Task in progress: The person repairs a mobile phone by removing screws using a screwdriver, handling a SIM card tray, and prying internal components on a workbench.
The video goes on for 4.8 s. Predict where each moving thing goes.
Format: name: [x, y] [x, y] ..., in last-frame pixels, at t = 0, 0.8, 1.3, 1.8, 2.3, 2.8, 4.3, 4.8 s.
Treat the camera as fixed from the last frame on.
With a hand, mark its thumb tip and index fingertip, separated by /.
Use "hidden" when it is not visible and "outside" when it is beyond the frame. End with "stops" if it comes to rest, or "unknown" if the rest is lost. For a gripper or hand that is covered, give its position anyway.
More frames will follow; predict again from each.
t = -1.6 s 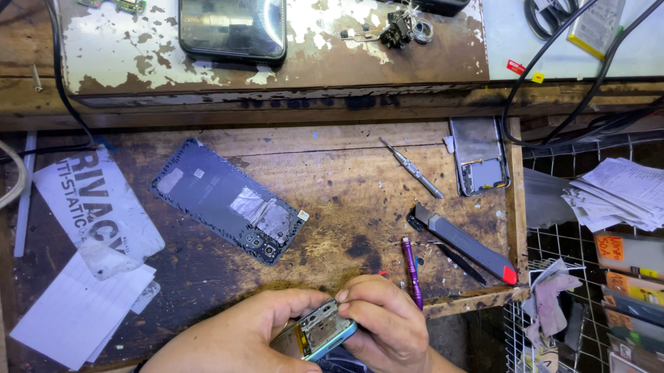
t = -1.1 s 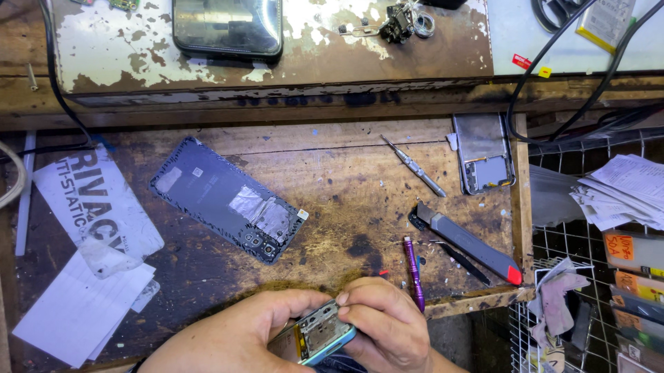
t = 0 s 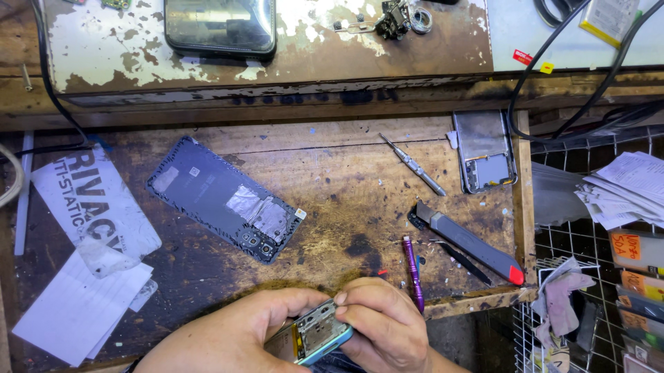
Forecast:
opened blue smartphone: [310, 336] [311, 337] [311, 338] [311, 337] [312, 337] [312, 336] outside outside
left hand: outside/[345, 327] outside/[342, 327] outside/[343, 327] outside/[344, 323] outside/[343, 325] outside/[343, 322] outside/[135, 338] outside/[11, 340]
right hand: [330, 334]/[342, 309] [328, 337]/[342, 311] [329, 338]/[344, 310] [329, 337]/[344, 311] [329, 337]/[343, 311] [328, 335]/[343, 308] outside outside

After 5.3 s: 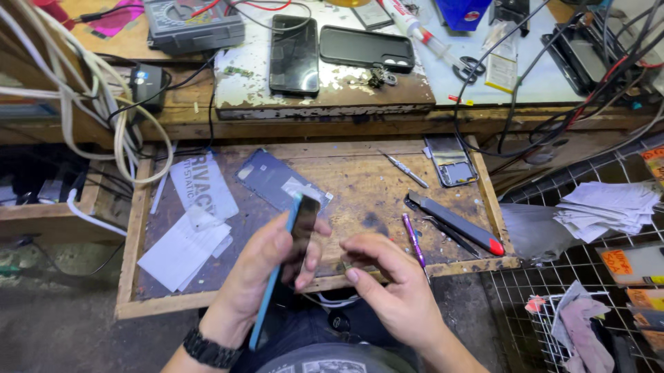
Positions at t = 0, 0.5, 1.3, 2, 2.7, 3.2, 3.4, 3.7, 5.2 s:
opened blue smartphone: [284, 267] [313, 257] [292, 198] [294, 214] [288, 250] [319, 212] [325, 222] [320, 200] [320, 200]
dark blue phone back cover: [282, 183] [282, 183] [282, 183] [282, 183] [272, 173] [314, 161] stops
left hand: [285, 235]/[324, 223] [268, 195]/[339, 217] [313, 235]/[297, 177] [286, 249]/[267, 194] [264, 283]/[243, 226] [296, 249]/[280, 192] [300, 252]/[290, 199] [306, 222]/[296, 178] [311, 232]/[305, 184]
right hand: [348, 277]/[345, 245] [362, 242]/[357, 225] [341, 247]/[343, 231] [400, 225]/[406, 210] [308, 205]/[309, 183] [343, 162]/[334, 152] [356, 167]/[347, 159] [361, 165]/[355, 155] [421, 167]/[425, 161]

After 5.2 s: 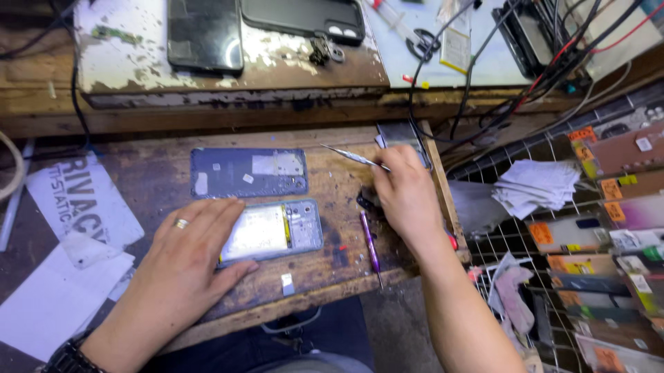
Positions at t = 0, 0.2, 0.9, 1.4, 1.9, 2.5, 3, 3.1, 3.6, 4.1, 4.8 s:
silver precision screwdriver: [358, 157] [386, 178] [302, 222] [267, 221] [277, 223] [270, 215] [277, 216] [279, 218] [302, 207] [290, 202] [271, 194]
left hand: [252, 265]/[237, 205] [251, 269]/[238, 207] [248, 268]/[238, 221] [247, 267]/[237, 221] [246, 264]/[236, 217] [251, 260]/[240, 216] [271, 241]/[265, 225] [272, 239]/[266, 227] [278, 235]/[272, 227] [266, 260]/[255, 228] [264, 258]/[253, 228]
right hand: [377, 170]/[380, 162] [402, 187]/[400, 176] [320, 225]/[324, 206] [296, 225]/[292, 201] [303, 215]/[297, 191] [302, 219]/[297, 195] [302, 231]/[300, 200] [303, 232]/[304, 199] [315, 223]/[334, 187] [304, 217]/[312, 188] [298, 202]/[298, 178]

